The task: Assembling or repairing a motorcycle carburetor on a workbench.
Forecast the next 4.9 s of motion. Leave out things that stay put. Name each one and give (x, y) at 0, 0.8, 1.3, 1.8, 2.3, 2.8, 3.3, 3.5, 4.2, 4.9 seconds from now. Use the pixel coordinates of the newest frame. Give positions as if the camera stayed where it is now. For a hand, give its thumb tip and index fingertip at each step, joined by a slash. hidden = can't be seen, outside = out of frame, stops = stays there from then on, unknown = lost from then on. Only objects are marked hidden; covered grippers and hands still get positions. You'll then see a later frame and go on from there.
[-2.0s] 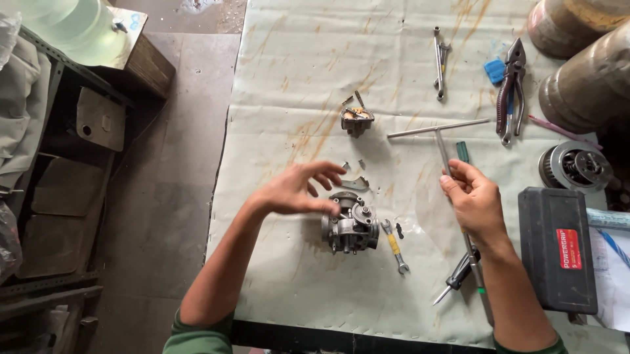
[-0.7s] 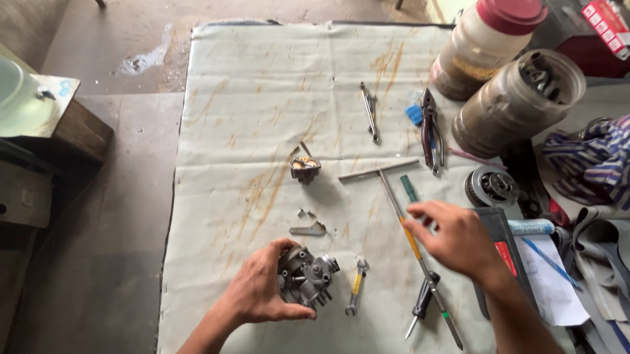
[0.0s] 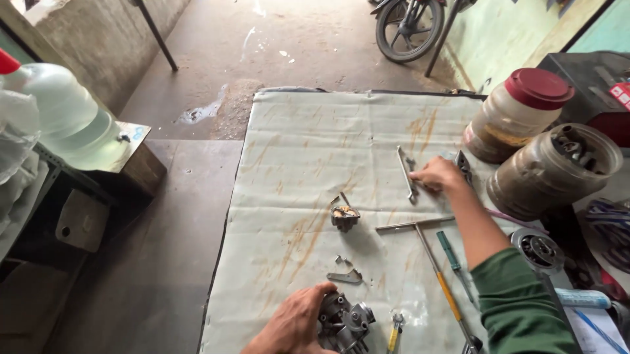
metal carburetor body: (344, 323) (352, 319) (360, 322) (363, 326) (366, 329) (367, 333) (368, 334) (375, 311) (362, 326) (357, 335)
dark open-end wrench with yellow band: (412, 169) (396, 238) (375, 328) (362, 326) (367, 315) (378, 293) (338, 312) (359, 310) (422, 305) (407, 275)
metal throttle cam with coil spring: (360, 315) (359, 309) (362, 313) (362, 316) (367, 315) (371, 314) (372, 319) (371, 318) (366, 312) hidden
left hand: (344, 353)/(332, 287) outside/(335, 288) outside/(347, 284) (369, 348)/(344, 291) outside/(359, 292) outside/(364, 291) outside/(367, 300) (362, 340)/(371, 300) (356, 352)/(360, 285) outside/(355, 302)
right hand: (411, 176)/(425, 183) (446, 257)/(454, 247) (381, 337)/(384, 317) (370, 339)/(373, 321) (389, 337)/(380, 313) (394, 308)/(391, 292) (333, 316)/(318, 299) (327, 353)/(320, 333) (437, 323)/(439, 286) (363, 318)/(371, 310)

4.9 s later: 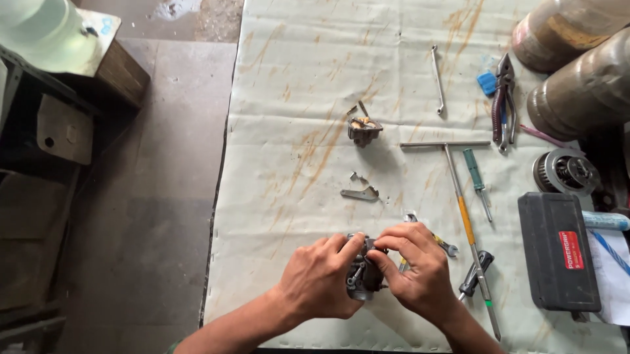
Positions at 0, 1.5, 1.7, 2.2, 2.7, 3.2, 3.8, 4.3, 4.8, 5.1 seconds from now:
small metal nut: (371, 246) (375, 251) (376, 253) (375, 252) (384, 258) (389, 229) (394, 201) stops
left hand: (359, 289)/(362, 236) (357, 288)/(362, 234) (356, 288)/(362, 234) (357, 290)/(363, 233) (358, 289)/(367, 235) (358, 289)/(365, 234) (355, 280)/(371, 230) (352, 278)/(367, 242) (352, 282)/(370, 243) (351, 284)/(371, 246)
right hand: (371, 254)/(380, 246) (377, 260)/(382, 240) (377, 258)/(384, 246) (388, 259)/(386, 240) (390, 262)/(392, 250) (401, 222)/(402, 203) (372, 266)/(373, 236) stops

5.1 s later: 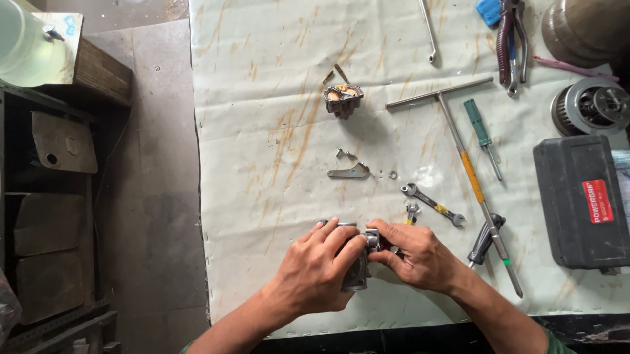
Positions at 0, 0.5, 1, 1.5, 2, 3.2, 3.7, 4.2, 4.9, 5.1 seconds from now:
metal carburetor body: (355, 262) (351, 258) (349, 259) (348, 256) (348, 257) (347, 254) (329, 236) (329, 208) (325, 208) (328, 228)
metal throttle cam with coil spring: (372, 239) (371, 237) (369, 237) (375, 236) (376, 236) (405, 166) (396, 154) stops
left hand: (349, 278)/(362, 239) (348, 274)/(357, 235) (349, 270)/(359, 236) (345, 273)/(352, 230) (343, 274)/(351, 232) (339, 273)/(346, 229) (317, 251)/(309, 202) (299, 217)/(297, 183) (319, 237)/(297, 180) (319, 257)/(319, 194)
right hand: (371, 259)/(370, 223) (370, 255)/(369, 228) (360, 245)/(369, 227) (376, 238)/(380, 227) (373, 248)/(380, 229) (397, 179)/(395, 162) (417, 180)/(419, 155) (414, 211)/(414, 194) (463, 174)/(471, 175) (464, 178)/(473, 173)

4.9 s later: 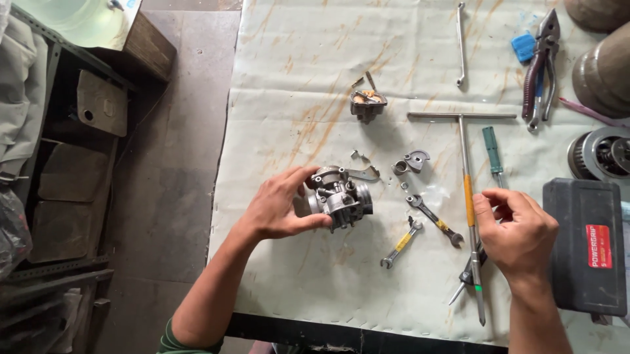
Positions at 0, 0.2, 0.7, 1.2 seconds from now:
metal carburetor body: (339, 200) (338, 217) (361, 236) (351, 245)
long T-handle screwdriver with orange band: (469, 199) (469, 199) (471, 194) (507, 184)
left hand: (328, 224)/(317, 169) (325, 242)/(336, 184) (337, 252)/(350, 194) (344, 274)/(355, 208)
right hand: (479, 194)/(487, 196) (480, 198)/(489, 195) (458, 203)/(472, 194) (493, 192)/(491, 184)

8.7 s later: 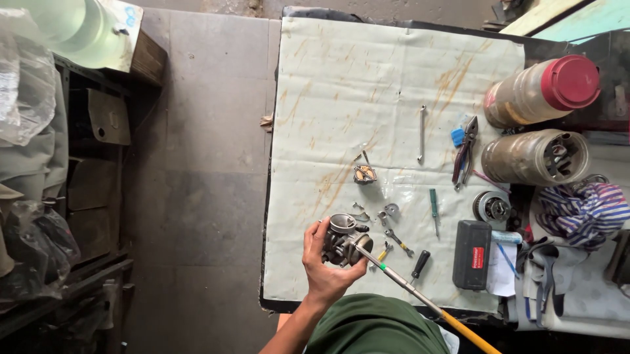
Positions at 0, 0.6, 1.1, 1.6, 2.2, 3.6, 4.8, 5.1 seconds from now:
metal carburetor body: (345, 242) (346, 241) (341, 241) (323, 238) (332, 235) (339, 231) (372, 223) (389, 224)
long T-handle screwdriver with orange band: hidden hidden (470, 301) (437, 283) (445, 297) (454, 292) (451, 295) (440, 295)
left hand: (364, 256)/(330, 215) (363, 256)/(332, 215) (358, 254)/(330, 217) (340, 248)/(311, 216) (349, 247)/(321, 211) (355, 243)/(329, 208) (380, 236)/(370, 204) (392, 233)/(396, 206)

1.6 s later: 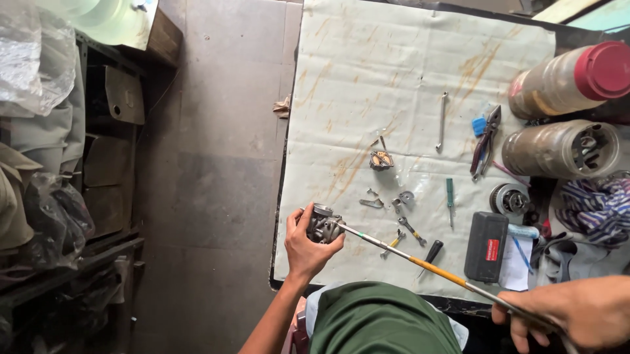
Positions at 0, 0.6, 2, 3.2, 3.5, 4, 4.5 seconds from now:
metal carburetor body: (324, 225) (334, 222) (341, 218) (374, 211) (391, 212) (367, 216) (351, 259)
long T-handle screwdriver with orange band: (439, 271) (447, 286) (456, 281) (453, 285) (442, 285) (448, 267) (483, 260)
left hand: (341, 236)/(312, 203) (351, 235)/(322, 199) (357, 231)/(330, 195) (382, 224)/(372, 191) (395, 221)/(399, 194) (376, 213)/(351, 194) (343, 240)/(347, 235)
right hand: (520, 317)/(505, 320) (495, 327)/(502, 326) (482, 307)/(488, 299) (468, 315)/(471, 308) (451, 310)/(453, 305) (454, 293)/(454, 288) (505, 289)/(491, 270)

